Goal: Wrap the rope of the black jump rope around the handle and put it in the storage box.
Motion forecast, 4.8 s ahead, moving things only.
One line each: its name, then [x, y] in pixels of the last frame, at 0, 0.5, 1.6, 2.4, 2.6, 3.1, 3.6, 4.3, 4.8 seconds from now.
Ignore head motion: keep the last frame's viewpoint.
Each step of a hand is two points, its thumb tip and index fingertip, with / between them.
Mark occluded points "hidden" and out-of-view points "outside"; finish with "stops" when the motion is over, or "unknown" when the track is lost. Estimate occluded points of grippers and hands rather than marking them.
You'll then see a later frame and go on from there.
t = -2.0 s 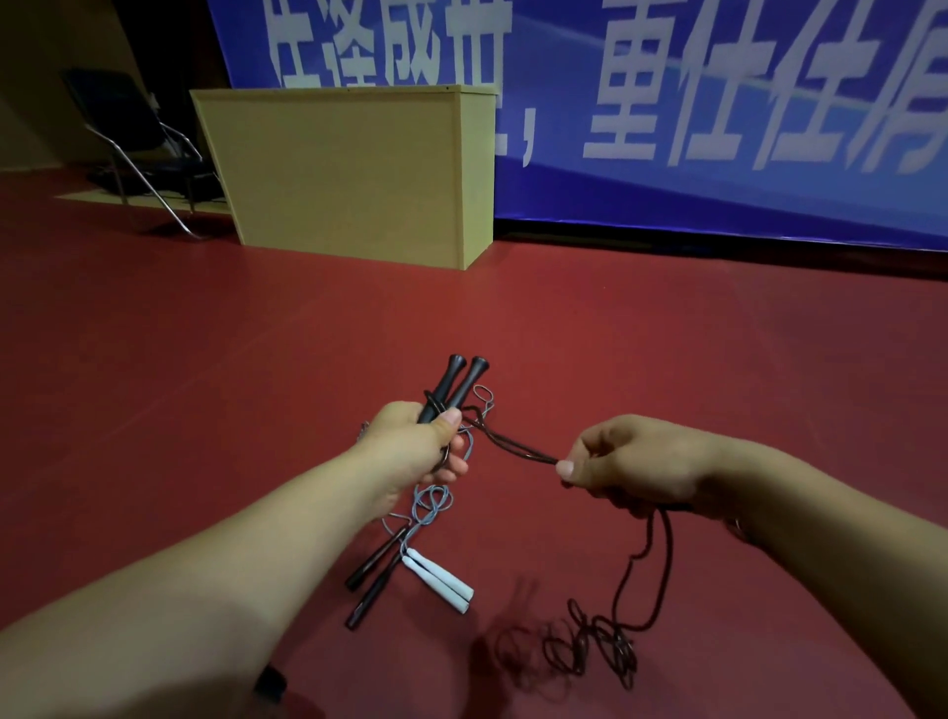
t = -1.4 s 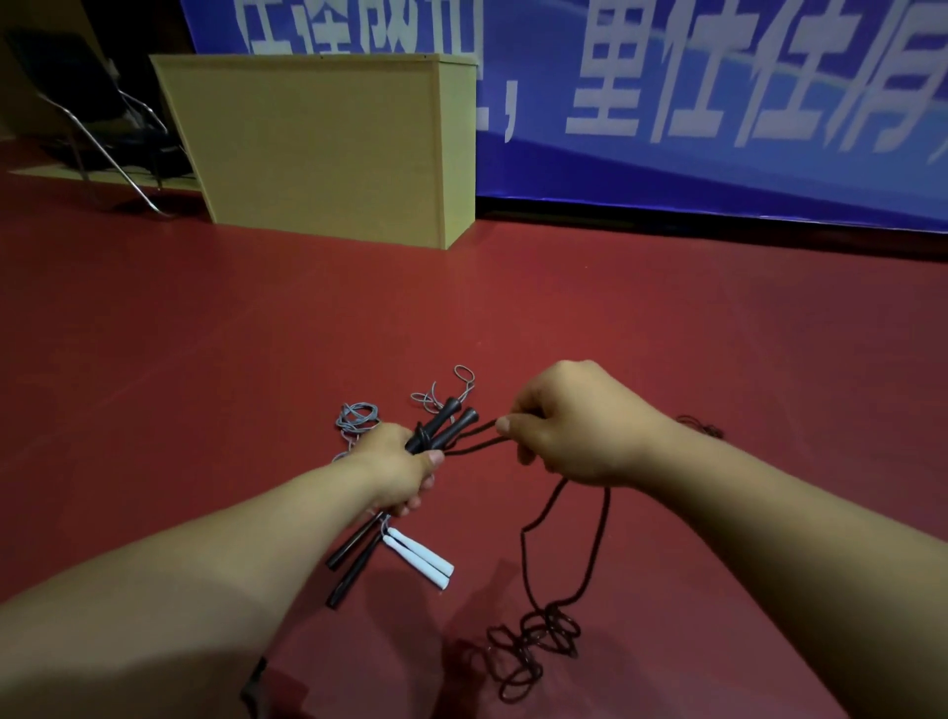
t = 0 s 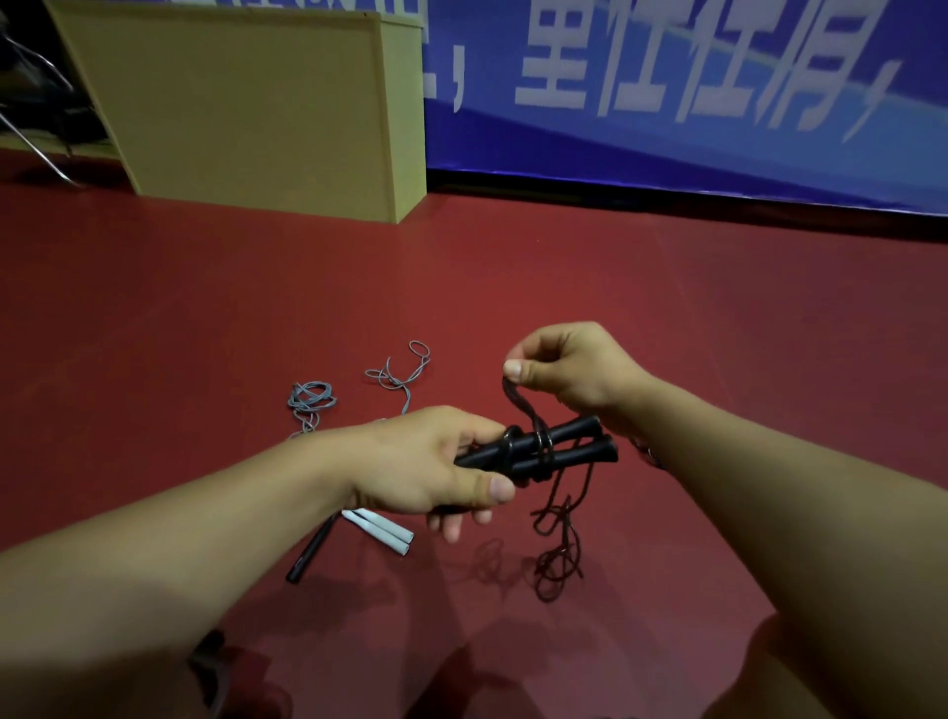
black jump rope: [526, 452] [445, 355] [410, 395] [492, 414] [476, 363] [427, 338] [397, 338] [431, 403] [480, 435]
left hand: [511, 488]/[513, 483] [450, 376]/[450, 387] [420, 418]/[414, 431] [490, 448]/[501, 453] [479, 395]/[488, 400] [435, 353]/[440, 372] [404, 346]/[410, 364] [430, 416]/[422, 432] [474, 460]/[468, 465]
right hand: [505, 371]/[510, 369] [463, 390]/[472, 431] [443, 359]/[468, 378] [465, 361]/[482, 375] [482, 366]/[485, 381] [465, 347]/[463, 395] [468, 381]/[480, 398] [476, 336]/[484, 370] [489, 345]/[500, 364]

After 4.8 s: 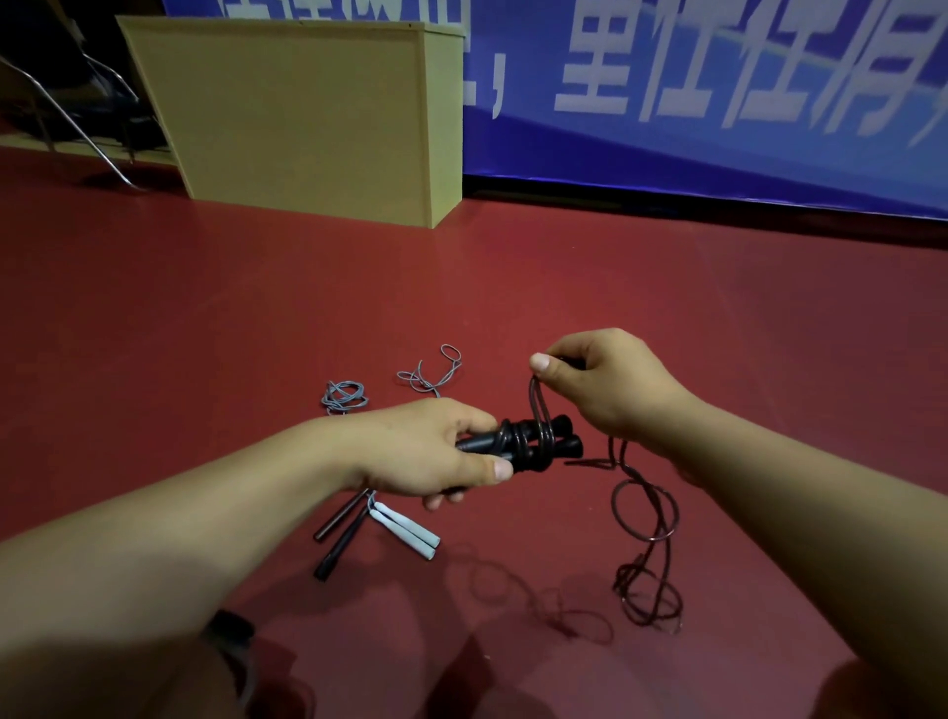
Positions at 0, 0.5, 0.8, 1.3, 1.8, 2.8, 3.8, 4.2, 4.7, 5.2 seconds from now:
black jump rope: [518, 443] [537, 442] [520, 371] [455, 335] [430, 348] [502, 458] [482, 343] [432, 330] [439, 345] [468, 400]
left hand: [512, 469]/[505, 474] [526, 470]/[516, 477] [525, 395]/[523, 407] [456, 353]/[451, 386] [433, 365]/[416, 378] [481, 477]/[466, 470] [469, 370]/[474, 387] [427, 354]/[432, 374] [429, 369]/[420, 384] [455, 422]/[452, 415]
right hand: [530, 351]/[540, 371] [517, 391]/[530, 395] [519, 395]/[522, 411] [475, 374]/[479, 406] [470, 408]/[470, 424] [497, 400]/[519, 406] [491, 400]/[479, 398] [463, 425]/[469, 428] [470, 406]/[460, 409] [490, 393]/[483, 402]

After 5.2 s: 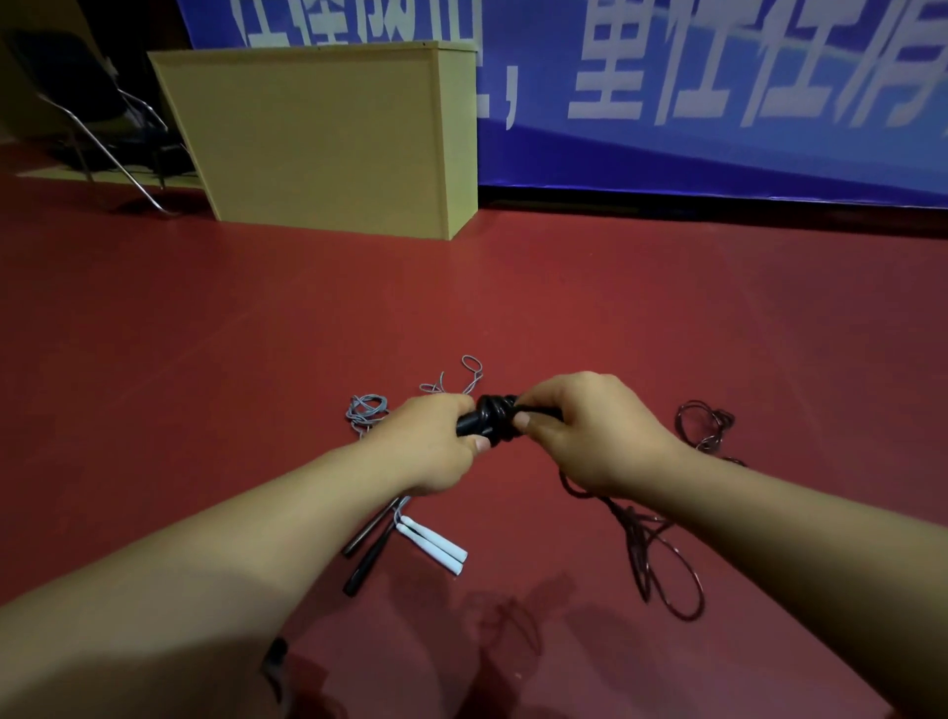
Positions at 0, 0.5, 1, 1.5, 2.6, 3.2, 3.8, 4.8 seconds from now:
black jump rope: [496, 418] [548, 510] [584, 460] [530, 370] [483, 360] [452, 358] [465, 350] [470, 326]
left hand: [483, 439]/[480, 433] [519, 521]/[506, 520] [556, 485]/[567, 496] [522, 384]/[539, 396] [477, 371]/[487, 386] [448, 372]/[455, 391] [462, 372]/[467, 382] [468, 347]/[489, 353]
right hand: [519, 411]/[512, 420] [535, 471]/[569, 447] [558, 426]/[569, 427] [538, 378]/[537, 427] [513, 377]/[517, 428] [575, 427]/[563, 437] [561, 417]/[568, 454] [533, 463]/[544, 473]

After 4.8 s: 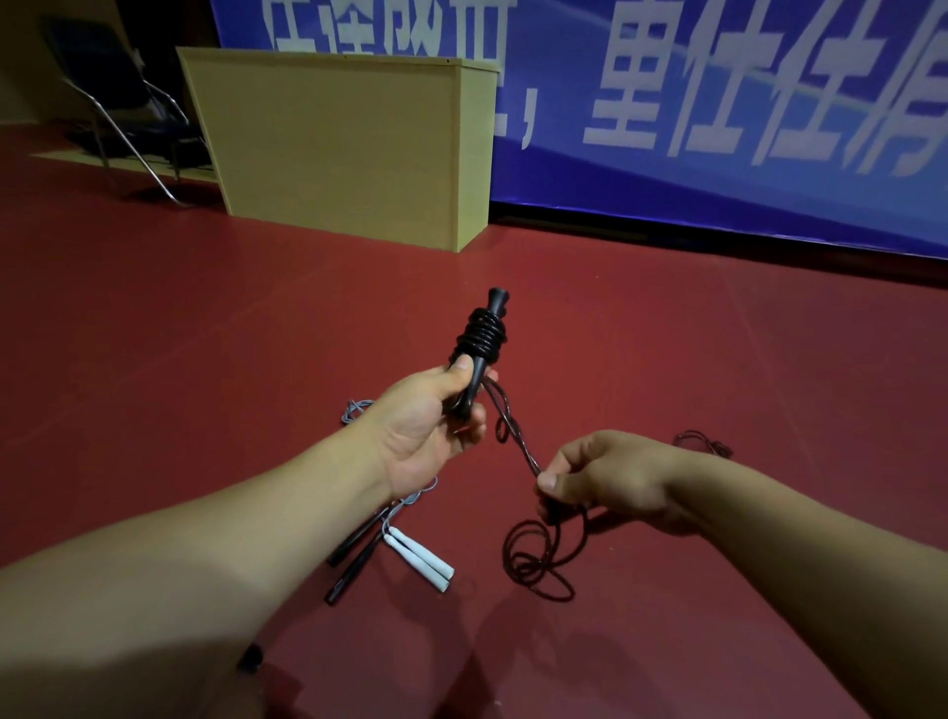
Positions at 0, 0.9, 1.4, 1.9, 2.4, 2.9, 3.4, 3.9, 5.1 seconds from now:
black jump rope: [480, 340] [449, 344] [443, 356] [499, 371] [487, 371] [468, 389] [502, 434] [570, 491] [465, 385]
left hand: [476, 360]/[498, 368] [448, 361]/[458, 372] [441, 370]/[446, 384] [494, 385]/[497, 397] [480, 386]/[487, 398] [456, 400]/[468, 416] [487, 448]/[477, 457] [541, 502]/[533, 508] [455, 402]/[448, 417]
right hand: [533, 483]/[544, 493] [547, 413]/[557, 435] [600, 409]/[609, 442] [513, 410]/[497, 441] [495, 417]/[492, 470] [532, 444]/[548, 460] [529, 414]/[525, 429] [557, 418]/[585, 427] [497, 461]/[512, 482]

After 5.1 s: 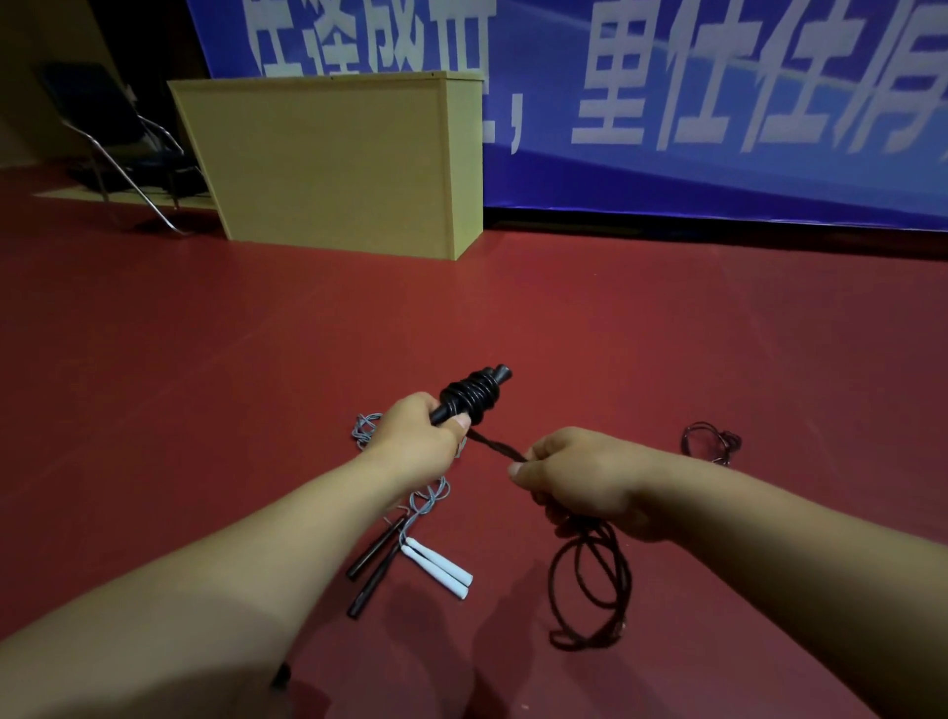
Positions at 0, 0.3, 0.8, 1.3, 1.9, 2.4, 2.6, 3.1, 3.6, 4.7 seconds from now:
black jump rope: [470, 396] [455, 402] [516, 471] [579, 513] [592, 422] [521, 376] [498, 384] [477, 398] [491, 451] [574, 507]
left hand: [462, 413]/[456, 428] [448, 417]/[444, 428] [495, 486]/[485, 487] [543, 527]/[535, 526] [568, 456]/[568, 451] [502, 402]/[507, 415] [482, 401]/[480, 416] [463, 410]/[450, 419] [478, 460]/[457, 457] [528, 499]/[531, 502]
right hand: [506, 468]/[522, 488] [503, 428]/[521, 454] [529, 393]/[541, 397] [553, 433]/[619, 439] [593, 436]/[611, 445] [535, 436]/[538, 468] [516, 469]/[522, 483] [533, 499]/[557, 514] [527, 463]/[555, 472] [549, 443]/[585, 446]

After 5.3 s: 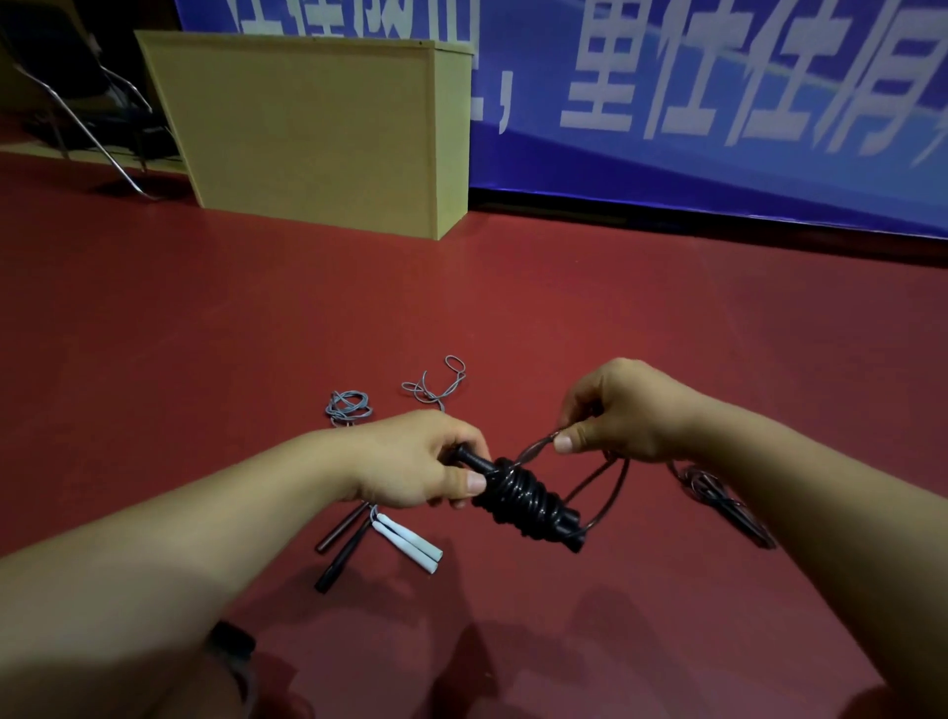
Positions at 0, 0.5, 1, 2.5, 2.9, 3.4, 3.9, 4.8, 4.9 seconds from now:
black jump rope: [520, 500] [508, 478] [497, 448] [477, 449] [558, 519] [600, 449] [501, 363] [480, 399] [475, 399]
left hand: [480, 484]/[482, 489] [471, 466]/[475, 468] [461, 440]/[462, 446] [461, 434]/[437, 449] [517, 494]/[513, 508] [555, 445]/[551, 460] [477, 367]/[478, 382] [463, 393]/[447, 403] [463, 396]/[442, 404]
right hand: [550, 443]/[563, 434] [553, 467]/[561, 450] [540, 448]/[587, 438] [537, 399]/[540, 399] [561, 390]/[575, 375] [581, 410]/[604, 402] [511, 452]/[491, 452] [480, 479]/[501, 476] [479, 459]/[484, 470]

